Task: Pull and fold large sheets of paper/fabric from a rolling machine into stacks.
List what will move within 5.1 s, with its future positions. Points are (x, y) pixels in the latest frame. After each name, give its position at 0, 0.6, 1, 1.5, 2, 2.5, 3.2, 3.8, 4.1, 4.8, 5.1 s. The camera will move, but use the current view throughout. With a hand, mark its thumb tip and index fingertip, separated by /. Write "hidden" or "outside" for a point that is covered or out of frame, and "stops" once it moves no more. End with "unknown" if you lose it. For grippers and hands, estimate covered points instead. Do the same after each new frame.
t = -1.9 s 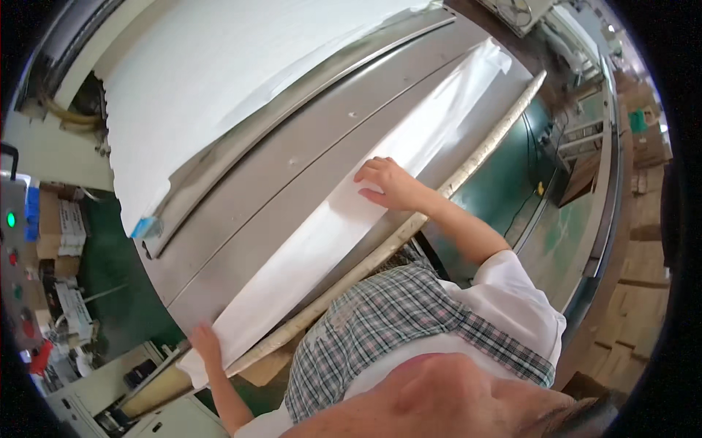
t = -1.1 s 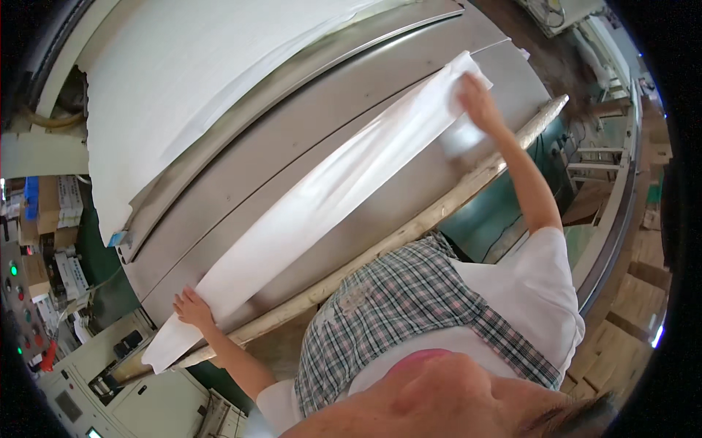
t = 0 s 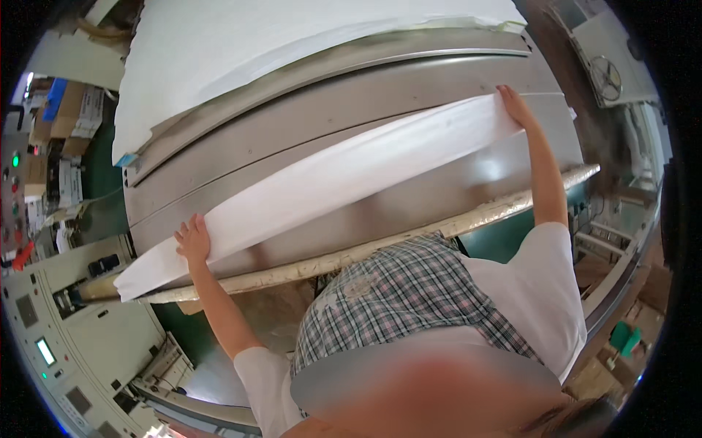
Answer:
long stack of folded white tissue paper: (335, 177) (198, 299) (183, 310) (113, 328) (64, 264) (64, 264) (64, 264) (64, 264) (64, 264) hidden hidden
long stack of folded white tissue paper: hidden hidden hidden hidden hidden hidden (205, 97) (194, 104) (235, 89) (305, 65) (308, 64)
left hand: (199, 221)/(191, 219) (208, 261)/(191, 255) (209, 261)/(199, 257) (224, 273)/(217, 263) (131, 198)/(129, 194) (116, 147)/(118, 143) (130, 138)/(133, 138) (167, 150)/(157, 126) (162, 156)/(151, 129) (142, 173)/(138, 153) (141, 173)/(135, 155)
right hand: (496, 89)/(496, 85) (439, 176)/(423, 160) (325, 212)/(317, 202) (242, 178)/(248, 181) (260, 126)/(271, 126) (263, 131)/(271, 133) (262, 129)/(270, 131) (151, 139)/(152, 131) (209, 82)/(224, 71) (488, 45)/(464, 16) (496, 39)/(483, 18)

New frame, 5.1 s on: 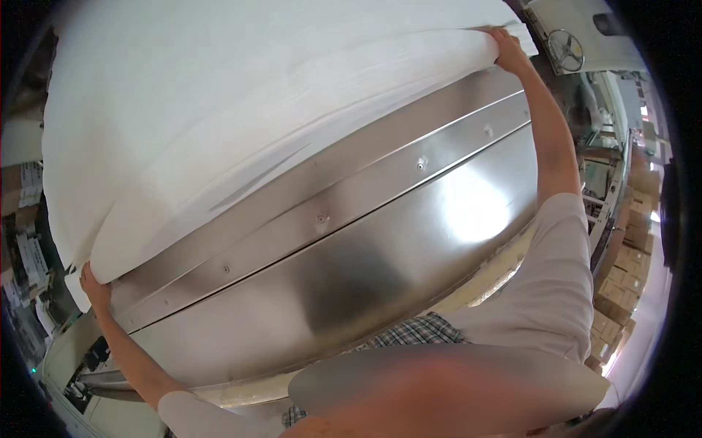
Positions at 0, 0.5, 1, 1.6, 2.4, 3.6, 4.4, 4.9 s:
long stack of folded white tissue paper: (280, 123) (303, 145) (362, 326) (362, 329) (317, 242) (216, 376) (214, 361) (267, 329)
left hand: (103, 277)/(89, 259) (67, 312)/(49, 310) (149, 377)/(132, 373) (178, 391)/(165, 375) (262, 361)/(259, 354) (184, 377)/(172, 370) (141, 364)/(132, 360) (157, 349)/(157, 346)
right hand: (498, 56)/(486, 30) (557, 66)/(564, 47) (563, 174)/(567, 158) (551, 190)/(546, 173) (463, 130)/(457, 128) (186, 372)/(180, 373) (200, 369)/(192, 371) (235, 360)/(220, 360)

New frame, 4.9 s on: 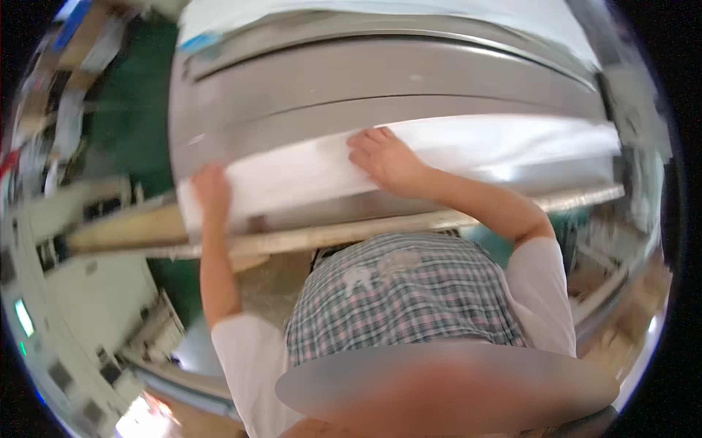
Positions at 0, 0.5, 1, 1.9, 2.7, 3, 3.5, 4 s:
long stack of folded white tissue paper: (411, 153) (454, 143) (507, 135) (649, 149) (543, 132) (503, 150) (430, 203) (380, 203)
left hand: (219, 174)/(219, 173) (211, 178)/(206, 175) (303, 147)/(284, 144) unknown
right hand: (371, 165)/(360, 154) (532, 138)/(534, 126) (573, 131)/(574, 122) (597, 133)/(593, 124) (591, 111)/(591, 112) (576, 123)/(572, 111) (541, 171)/(521, 153) (459, 155)/(434, 131)

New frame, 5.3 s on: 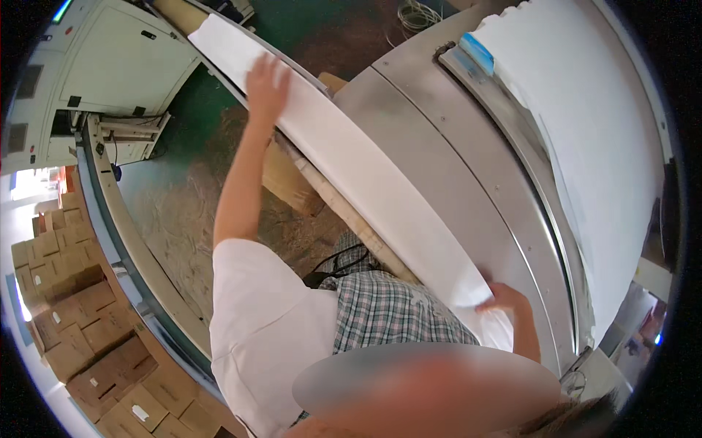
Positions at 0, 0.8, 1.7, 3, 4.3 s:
long stack of folded white tissue paper: (346, 159) (378, 428) (541, 389) (541, 389) hidden
left hand: (285, 71)/(277, 55) (452, 245)/(452, 213) (414, 206)/(411, 175) (414, 196)/(412, 170) (408, 189)/(397, 171)
right hand: (478, 311)/(477, 295) (478, 302)/(469, 291) (548, 318)/(553, 317) stops

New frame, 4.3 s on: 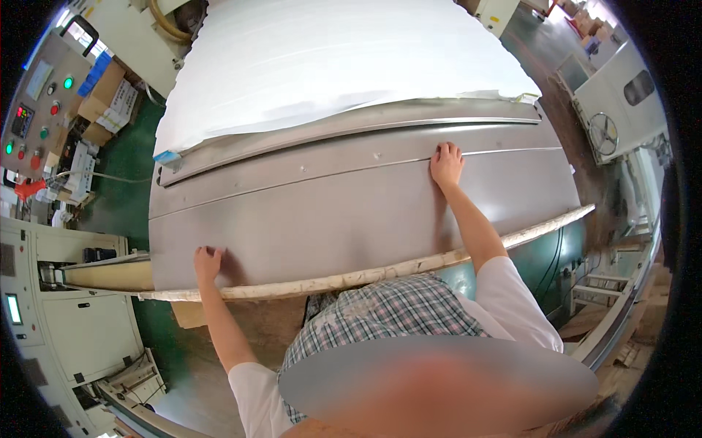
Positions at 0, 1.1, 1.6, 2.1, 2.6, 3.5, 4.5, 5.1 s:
long stack of folded white tissue paper: hidden hidden hidden (284, 110) (285, 109) (315, 112) (362, 112) (367, 144)
left hand: (219, 250)/(209, 249) (167, 175)/(168, 173) (163, 135)/(167, 135) (166, 142)/(171, 142) (227, 133)/(225, 115) (214, 160)/(210, 128) (180, 172)/(176, 151) (147, 187)/(136, 170)
right hand: (440, 155)/(442, 146) (433, 181)/(439, 170) (432, 192)/(440, 182) (434, 191)/(442, 180) (424, 184)/(431, 176) (330, 91)/(343, 88) (516, 102)/(508, 84) (568, 128)/(567, 110)

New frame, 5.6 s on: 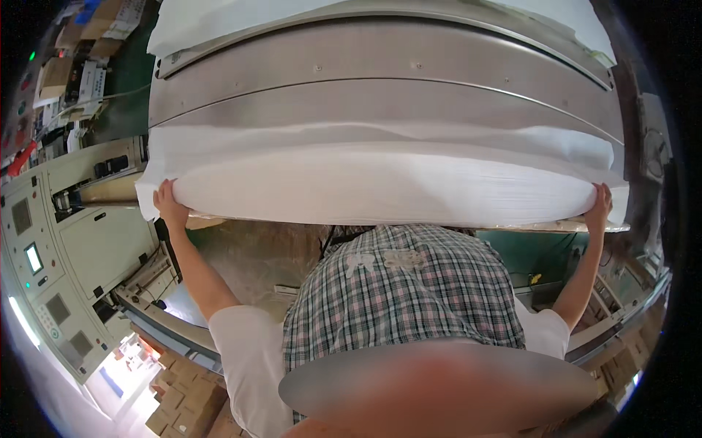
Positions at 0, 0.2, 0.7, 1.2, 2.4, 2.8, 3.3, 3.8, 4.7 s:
long stack of folded white tissue paper: (384, 184) (385, 182) (393, 144) (382, 122) (289, 125) (300, 122) (361, 143) (403, 129) (392, 121)
left hand: (179, 196)/(171, 179) (175, 196)/(171, 175) (191, 138)/(200, 129) (263, 156)/(267, 144) (183, 135)/(181, 134) (172, 123)/(169, 128) (195, 148)/(196, 151) (213, 133)/(208, 130) (254, 129)/(245, 128)
right hand: (594, 199)/(598, 182) (596, 207)/(599, 188) (604, 162)/(595, 152) (475, 101)/(474, 87) (278, 145)/(271, 144) (288, 144)/(281, 142) (398, 158)/(390, 137) (544, 143)/(545, 125) (585, 111)/(585, 105)

